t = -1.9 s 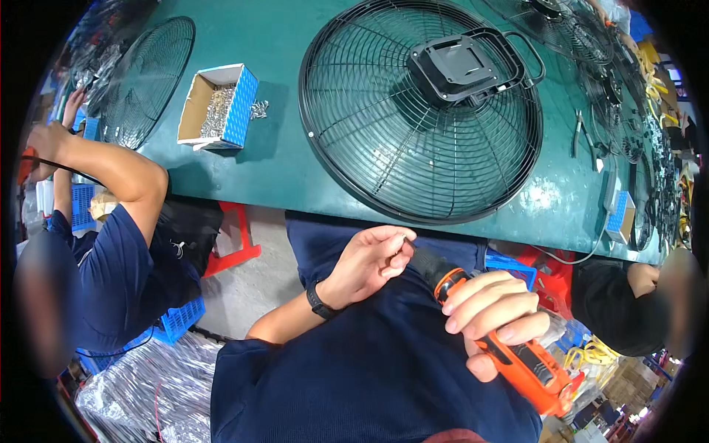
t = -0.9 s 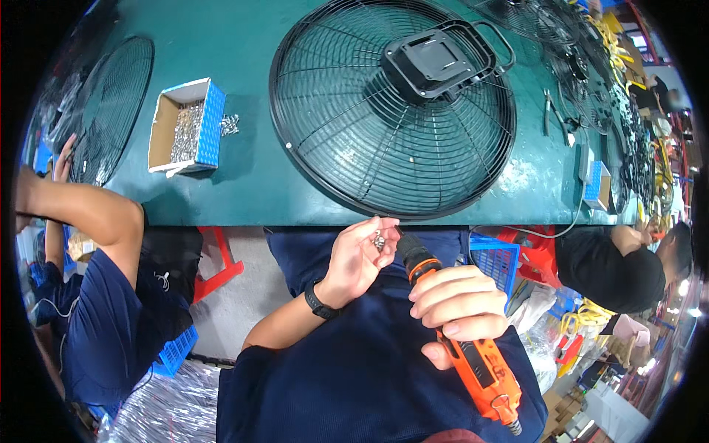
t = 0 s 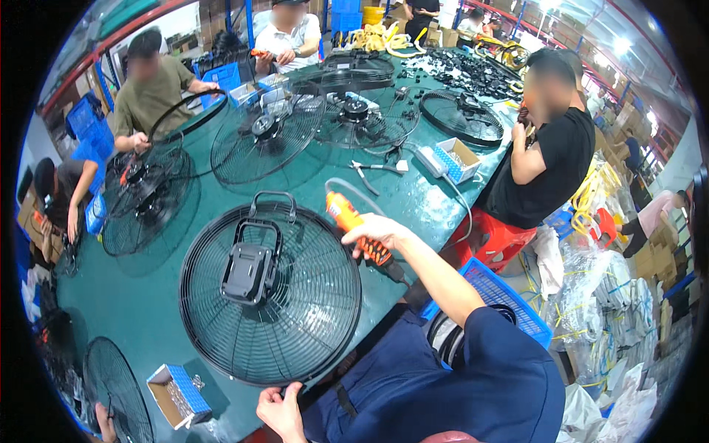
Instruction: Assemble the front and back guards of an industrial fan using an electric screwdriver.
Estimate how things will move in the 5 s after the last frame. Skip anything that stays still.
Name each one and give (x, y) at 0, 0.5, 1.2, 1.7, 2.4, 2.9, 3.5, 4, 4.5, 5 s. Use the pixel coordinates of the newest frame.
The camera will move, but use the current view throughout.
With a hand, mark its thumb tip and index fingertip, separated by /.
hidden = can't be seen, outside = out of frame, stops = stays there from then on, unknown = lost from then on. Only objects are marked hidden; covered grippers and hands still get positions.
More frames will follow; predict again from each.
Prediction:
orange electric screwdriver: (366, 237) (354, 236) (357, 242) (355, 243) (360, 242) (417, 277) (387, 263) (386, 262) (400, 306) (383, 362)
left hand: (293, 386)/(282, 397) (291, 384)/(281, 395) (280, 387)/(245, 382) (283, 387)/(254, 385) (280, 389)/(256, 383) (320, 379)/(309, 377) (315, 373)/(313, 375) (312, 389)/(315, 392) (318, 389)/(317, 382) (325, 382)/(331, 378)
right hand: (345, 240)/(345, 233) (337, 244)/(340, 236) (337, 249)/(333, 239) (339, 250)/(337, 242) (351, 257)/(350, 233) (408, 281)/(401, 253) (371, 271)/(365, 246) (369, 275)/(369, 252) (412, 296)/(395, 269) (405, 374)/(385, 335)

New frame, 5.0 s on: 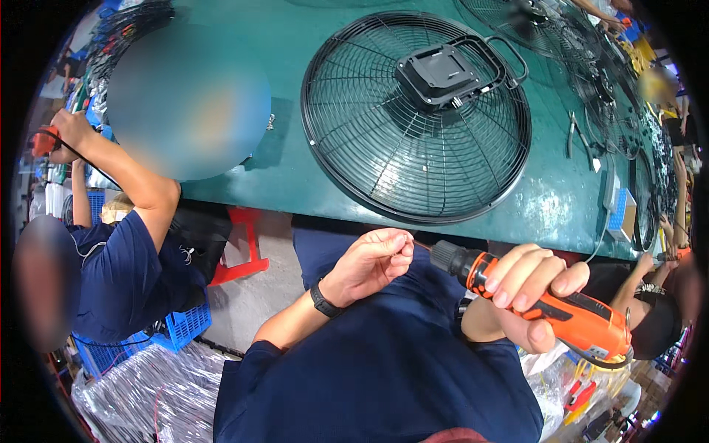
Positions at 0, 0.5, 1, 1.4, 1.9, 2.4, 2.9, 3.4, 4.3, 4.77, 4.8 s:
orange electric screwdriver: (534, 299) (524, 292) (497, 291) (474, 269) (444, 237) (443, 230) (515, 233) (550, 189) (536, 221) (542, 184) (540, 182)
handful of small silver screws: hidden hidden hidden (395, 240) (383, 241) (359, 238) (360, 231) hidden hidden hidden hidden
left hand: (400, 236)/(410, 240) (395, 238)/(407, 243) (395, 229)/(409, 231) (397, 216)/(402, 231) (385, 216)/(398, 227) (361, 214)/(378, 213) (389, 229)/(389, 220) (359, 201)/(329, 174) (330, 166)/(311, 136) (357, 188)/(325, 156) (358, 189)/(326, 156)
right hand: (533, 331)/(571, 282) (521, 324)/(555, 275) (478, 315)/(518, 267) (447, 278)/(480, 237) (384, 245)/(406, 206) (394, 240)/(408, 207) (484, 240)/(504, 202) (558, 176)/(549, 155) (535, 217)/(530, 188) (548, 170)/(538, 146) (546, 170)/(537, 146)

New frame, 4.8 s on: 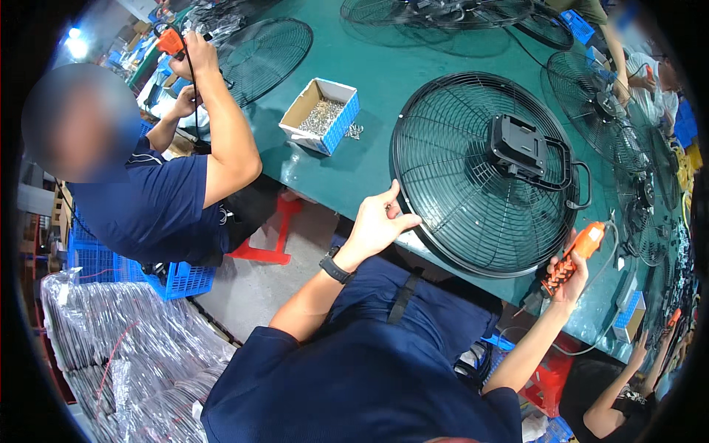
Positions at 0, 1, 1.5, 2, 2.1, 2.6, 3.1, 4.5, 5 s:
orange electric screwdriver: (567, 264) (598, 291) (528, 267) (481, 235) (478, 231) (448, 204) (475, 199) (451, 222) (446, 210)
black fan guard assembly with handle: (483, 174) (498, 183) (497, 179) (496, 175) (495, 174) (492, 172) (491, 172) (482, 168) (478, 172)
left hand: (414, 219)/(396, 180) (438, 243)/(416, 193) stops
right hand: (575, 253)/(574, 231) (636, 292)/(620, 257) (560, 364)/(551, 218) (511, 329)/(492, 183) (510, 321)/(487, 180) (456, 260)/(457, 176) (531, 239)/(476, 139) (459, 272)/(470, 184) (437, 226)/(465, 194)

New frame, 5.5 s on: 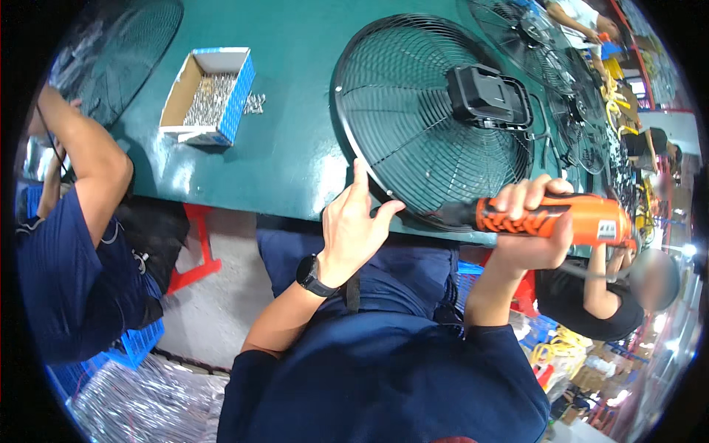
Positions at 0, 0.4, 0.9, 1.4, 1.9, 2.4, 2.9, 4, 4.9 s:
orange electric screwdriver: (537, 217) (546, 203) (514, 215) (531, 236) (565, 269) (573, 316) (560, 304) (533, 200) (553, 272)
black fan guard assembly with handle: (434, 122) (422, 119) (404, 116) (430, 125) (423, 125) (423, 125) (423, 125) (423, 123) (424, 115)
left hand: (396, 207)/(359, 160) (379, 194)/(345, 156) (319, 124)/(306, 148) (282, 170)/(283, 151) (354, 227)/(358, 224) (384, 256)/(386, 249) (402, 252)/(408, 250) (395, 234)/(400, 230) (387, 230)/(396, 232)
right hand: (569, 219)/(557, 183) (556, 188)/(548, 176) (515, 205)/(508, 191) (531, 228)/(523, 214) (549, 280)/(556, 253) (560, 334)/(581, 301) (552, 317)/(567, 277) (542, 197)/(527, 183) (563, 284)/(567, 248)

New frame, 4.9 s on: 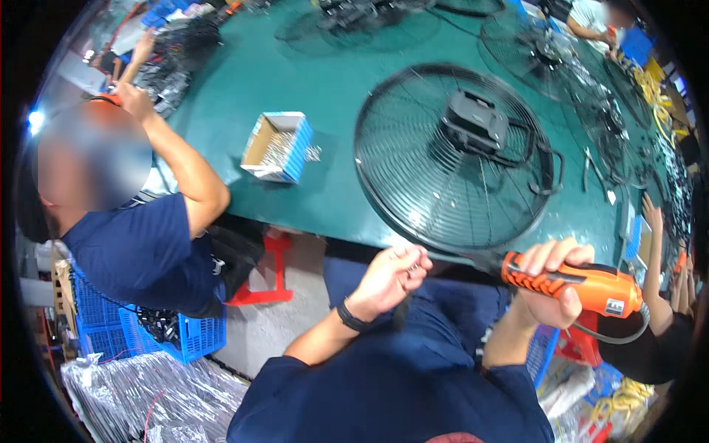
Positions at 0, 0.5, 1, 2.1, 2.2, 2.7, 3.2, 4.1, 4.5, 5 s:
orange electric screwdriver: (559, 280) (515, 263) (506, 267) (499, 253) (496, 252) (487, 219) (462, 193) (472, 179) (484, 172) (516, 205)
left hand: (413, 252)/(421, 255) (411, 244)/(422, 251) (416, 249)/(427, 251) (422, 241)/(434, 253) (422, 240)/(434, 252) (424, 247)/(433, 255) (432, 255)/(437, 258) (375, 207)/(392, 203) (536, 199)/(535, 152) (513, 214)/(511, 178)
right hand: (571, 293)/(574, 253) (532, 287)/(540, 232) (524, 282)/(529, 228) (498, 272)/(517, 224) (496, 273)/(515, 223) (474, 234)/(483, 186) (434, 216)/(446, 177) (422, 207)/(430, 169) (415, 205)/(422, 177) (446, 234)/(462, 196)

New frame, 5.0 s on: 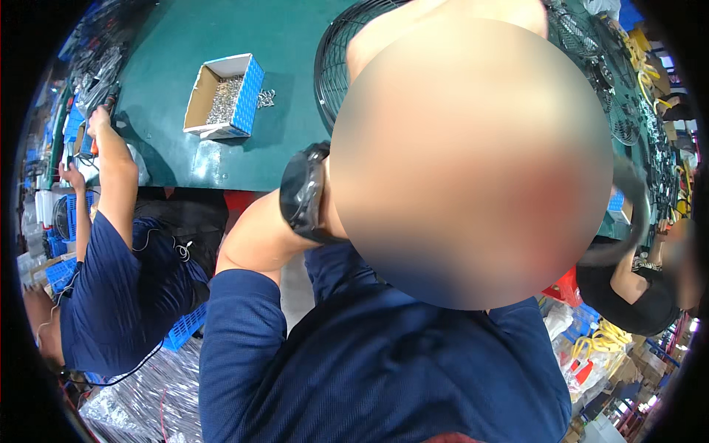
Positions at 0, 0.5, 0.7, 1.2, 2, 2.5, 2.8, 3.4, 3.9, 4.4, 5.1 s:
orange electric screwdriver: (528, 159) (539, 181) (554, 196) (582, 194) (586, 218) (546, 218) (544, 206) (570, 232) (590, 271) (576, 276) (576, 274)
black fan guard assembly with handle: (338, 66) (338, 66) (338, 66) (499, 125) (484, 121) (492, 127) (509, 122) (516, 124) stops
left hand: (548, 185)/(559, 144) (357, 159)/(366, 139) (355, 236)/(361, 235) (401, 210)/(391, 227) (366, 151)/(348, 184) (370, 192)/(362, 204) (412, 215)/(413, 217) (395, 214)/(401, 209) (410, 216)/(411, 210) (419, 215)/(422, 212) (421, 217)/(423, 227)
right hand: (455, 198)/(474, 150) (539, 165)/(535, 140) (571, 180)/(565, 164) (600, 181)/(586, 154) (606, 214)/(593, 180) (556, 210)/(546, 189) (542, 199)/(534, 181) (558, 228)/(566, 209) (566, 286)/(584, 251) (548, 292)/(569, 254) (548, 289)/(568, 252)

